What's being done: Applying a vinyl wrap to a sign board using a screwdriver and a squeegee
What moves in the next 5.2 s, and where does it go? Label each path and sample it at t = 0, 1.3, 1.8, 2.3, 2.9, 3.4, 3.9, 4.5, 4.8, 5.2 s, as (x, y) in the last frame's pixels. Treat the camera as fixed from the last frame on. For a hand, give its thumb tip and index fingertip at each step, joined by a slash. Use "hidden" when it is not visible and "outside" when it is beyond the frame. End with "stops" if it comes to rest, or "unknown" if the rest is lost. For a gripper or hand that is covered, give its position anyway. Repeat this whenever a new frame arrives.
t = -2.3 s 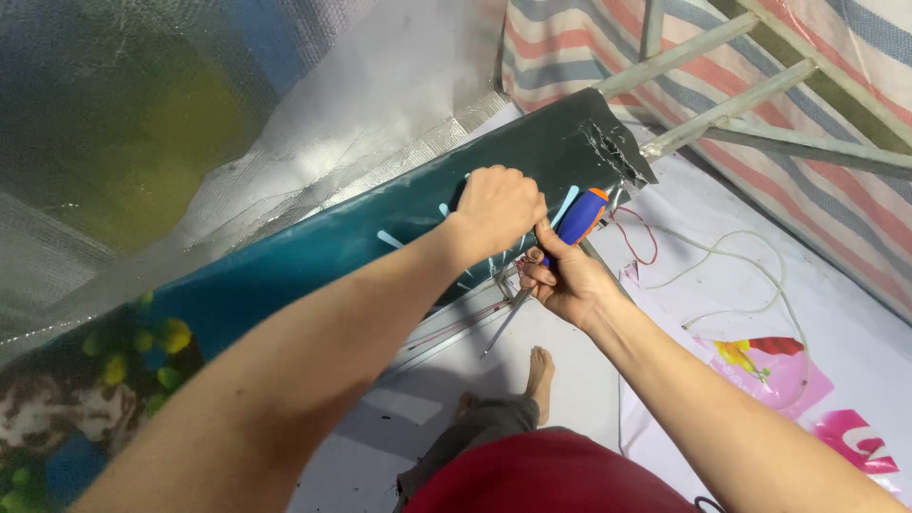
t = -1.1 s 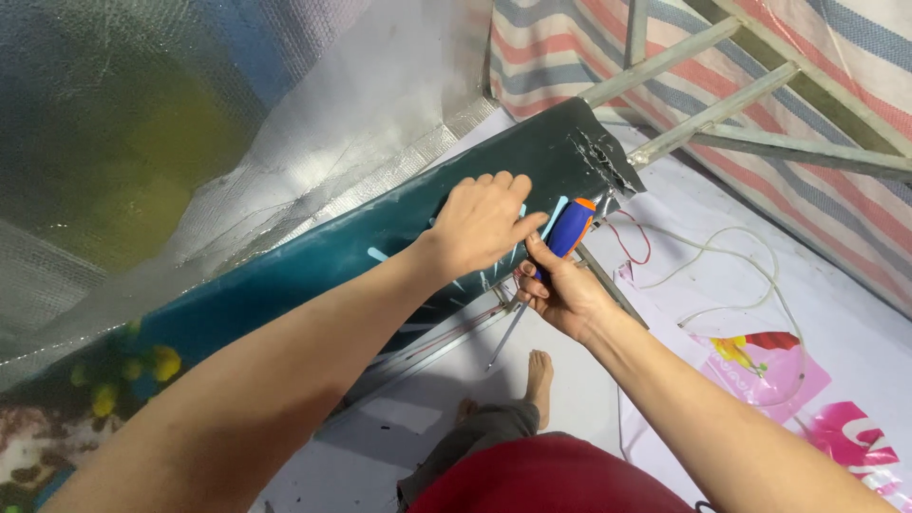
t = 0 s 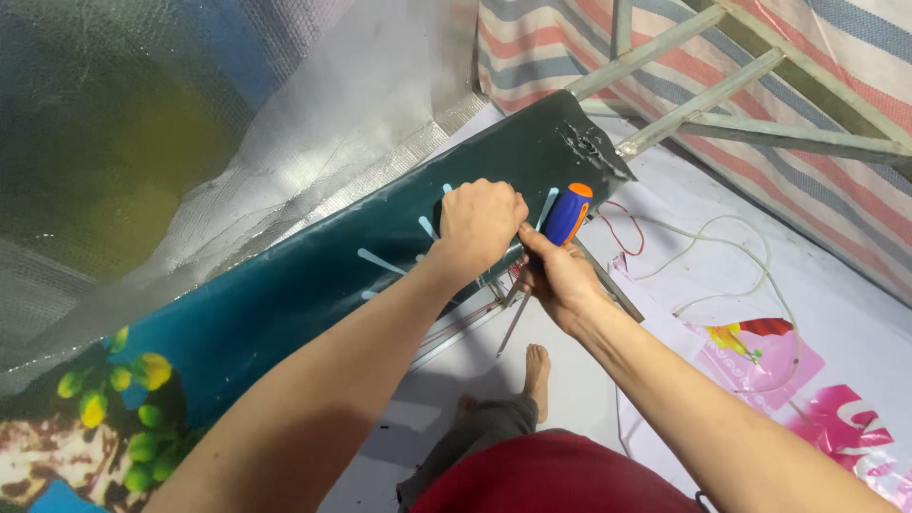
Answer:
blue and orange screwdriver: (549, 252) (551, 271) (535, 260) (545, 281) (537, 284) (535, 263) (536, 266) (604, 226) (573, 147) (574, 142)
teal printed vinyl sheet: (314, 299) (313, 310) (316, 320) (330, 282) (333, 279) (317, 296) (313, 310) (319, 299) (308, 295) (311, 290)
left hand: (514, 197)/(501, 217) (514, 234)/(494, 249) (430, 156)/(424, 179) (405, 159)/(398, 180) (412, 158)/(407, 177) (413, 164)/(404, 185) (475, 184)/(465, 191) (502, 205)/(518, 197) (490, 202)/(499, 207) (481, 200)/(503, 198)
right hand: (518, 224)/(528, 243) (537, 225)/(537, 248) (520, 214)/(521, 231) (550, 235)/(545, 242) (561, 236)/(557, 276) (533, 215)/(545, 229) (526, 218)/(540, 236) (562, 187)/(573, 210) (526, 144)/(542, 161) (523, 141)/(548, 158)

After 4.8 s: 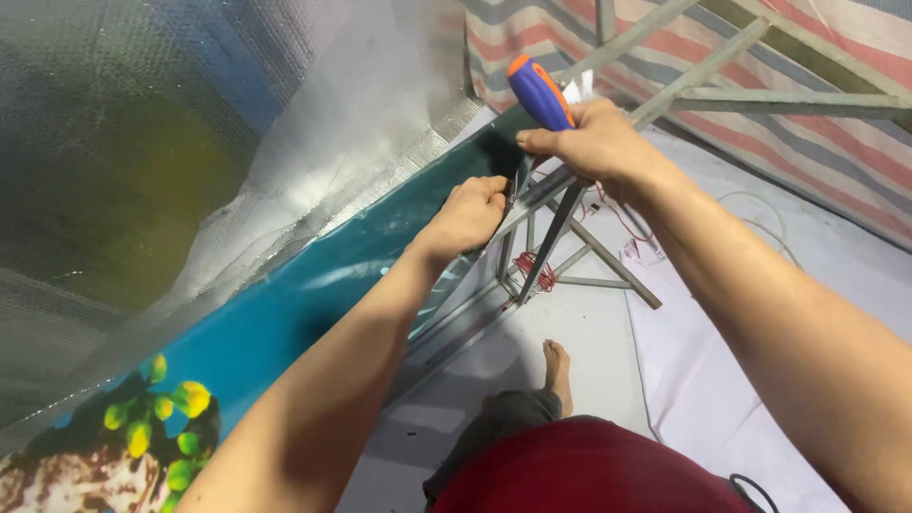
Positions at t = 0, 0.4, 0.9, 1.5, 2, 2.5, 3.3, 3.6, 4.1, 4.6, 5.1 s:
blue and orange screwdriver: (569, 137) (569, 132) (653, 82) (651, 105) (645, 171) (614, 208) (632, 201) (620, 244) (612, 200) (564, 146) (587, 155)
left hand: (494, 198)/(503, 203) (486, 197)/(506, 193) (491, 198)/(514, 196) (492, 197)/(515, 194) (492, 200)/(514, 196) (490, 202)/(503, 203) (496, 224)/(512, 209) (494, 245)/(507, 215) (488, 241)/(505, 223) (482, 215)/(500, 217) (491, 218)/(508, 211)
right hand: (523, 139)/(540, 153) (521, 136)/(546, 150) (595, 83)/(602, 87) (605, 116)/(599, 104) (592, 180)/(599, 199) (567, 192)/(578, 207) (587, 195)/(595, 203) (579, 228)/(587, 240) (562, 190)/(574, 204) (520, 144)/(535, 157) (558, 167)/(560, 175)

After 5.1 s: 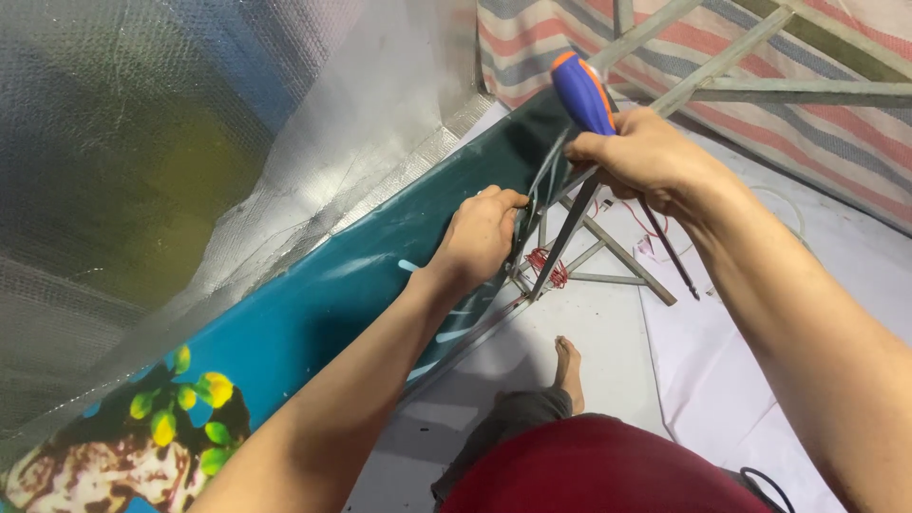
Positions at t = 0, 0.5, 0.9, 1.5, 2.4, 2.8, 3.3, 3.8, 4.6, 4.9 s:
blue and orange screwdriver: (610, 144) (643, 237) (608, 169) (581, 198) (582, 202) (580, 203) (580, 203) (582, 203) (578, 215) (608, 227)
left hand: (509, 211)/(526, 204) (511, 233)/(527, 217) (510, 227)/(527, 216) (514, 197)/(511, 194) (522, 190)/(524, 187) (527, 187)/(524, 200) (533, 189)/(525, 210) (520, 196)/(524, 190) stops
right hand: (580, 157)/(581, 166) (609, 215)/(615, 229) (562, 174)/(572, 158) (532, 204)/(545, 183) (536, 207)/(550, 184) (536, 206)/(548, 184) (535, 206)/(548, 185) (532, 204)/(546, 180) (531, 204)/(548, 180) (583, 201)/(600, 206)

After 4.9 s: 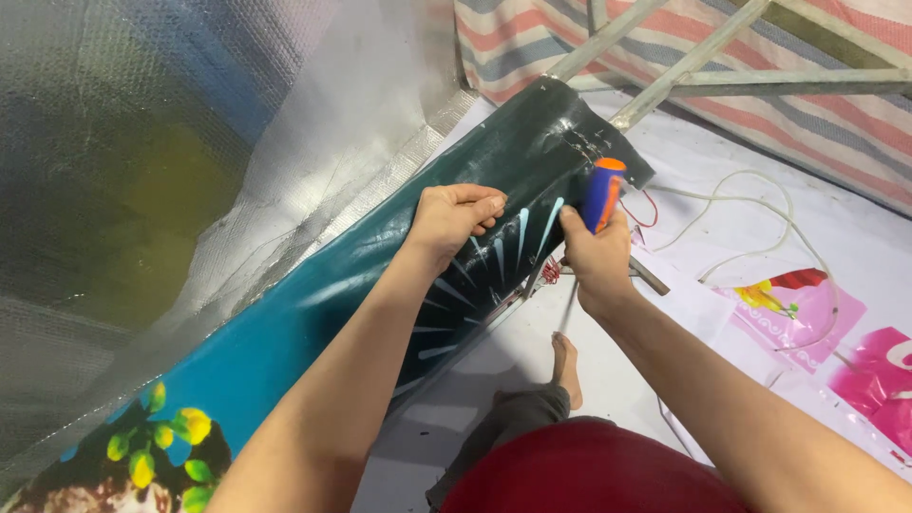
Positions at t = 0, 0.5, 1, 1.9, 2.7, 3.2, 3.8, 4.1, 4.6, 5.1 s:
blue and orange screwdriver: (591, 232) (565, 238) (566, 233) (567, 216) (556, 223) (549, 222) (540, 210) (563, 200) (570, 175) (568, 155)
left hand: (499, 202)/(500, 196) (504, 203)/(505, 196) (503, 199)/(504, 192) (506, 203)/(504, 198) (504, 207)/(501, 200) (501, 203)/(497, 197) (499, 204)/(495, 198) (504, 196)/(504, 189) (511, 196)/(517, 212) (491, 222)/(492, 220)
right hand: (565, 207)/(583, 212) (533, 194)/(548, 216) (527, 208)/(541, 217) (526, 206)/(531, 217) (521, 209)/(519, 213) (516, 205)/(521, 209) (508, 200)/(519, 198) (511, 169)/(534, 191) (505, 148)/(539, 167) (504, 149)/(529, 155)

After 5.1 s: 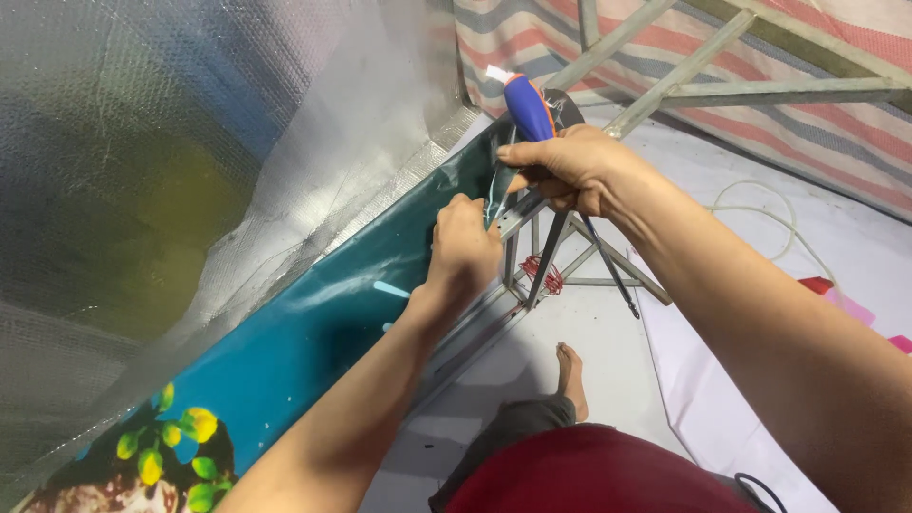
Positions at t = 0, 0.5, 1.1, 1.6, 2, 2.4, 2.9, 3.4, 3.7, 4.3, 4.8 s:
blue and orange screwdriver: (556, 160) (560, 170) (569, 180) (582, 226) (572, 227) (565, 227) (563, 227) (562, 229) (561, 229) (553, 272) (655, 253)
teal printed vinyl sheet: (328, 311) (332, 310) (326, 305) (328, 304) (322, 271) (320, 262) (323, 259) (324, 292) (328, 286) (330, 305) (331, 308)
left hand: (486, 226)/(487, 225) (490, 223)/(491, 220) (484, 210)/(487, 209) (485, 219)/(498, 212) (482, 210)/(494, 202) (477, 215)/(486, 216) (478, 218)/(485, 214) (488, 218)/(497, 204) (489, 218)/(499, 203) (516, 205)/(509, 231) (500, 214)/(502, 207)
right hand: (495, 154)/(519, 160) (506, 162)/(529, 169) (512, 164)/(532, 177) (553, 190)/(545, 215) (526, 213)/(541, 213) (521, 212)/(538, 215) (519, 209)/(535, 214) (518, 209)/(536, 215) (518, 211)/(535, 216) (522, 233)/(541, 230) (629, 223)/(632, 226)

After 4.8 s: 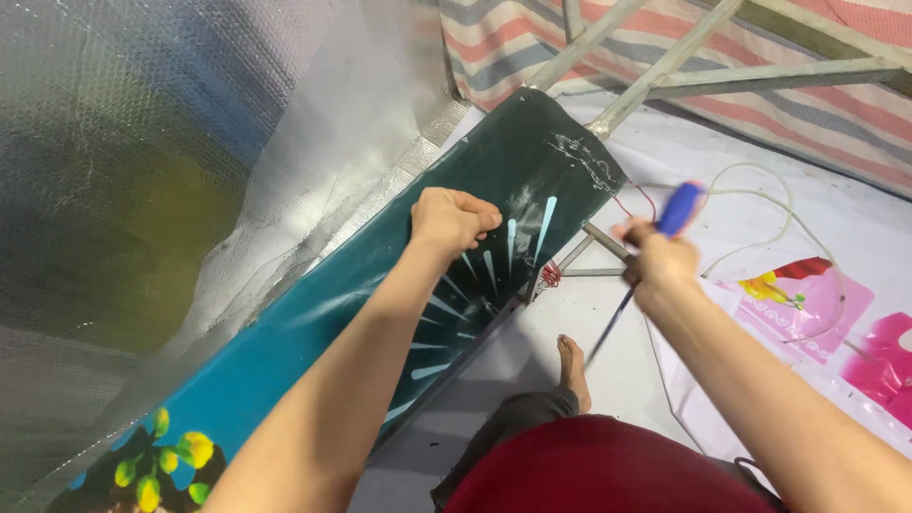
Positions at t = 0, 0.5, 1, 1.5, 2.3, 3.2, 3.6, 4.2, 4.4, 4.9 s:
blue and orange screwdriver: (653, 254) (632, 160) (603, 114) (585, 117) (574, 111) (518, 117) (512, 121) (523, 117) (512, 117) (501, 138)
right hand: (625, 224)/(628, 226) (600, 110)/(578, 123) (583, 105)/(583, 116) (559, 99)/(559, 114) (547, 96)/(553, 105) (483, 114)/(520, 101) (502, 126)/(508, 115) (486, 123)/(528, 95) (495, 126)/(503, 107) (455, 144)/(491, 116)

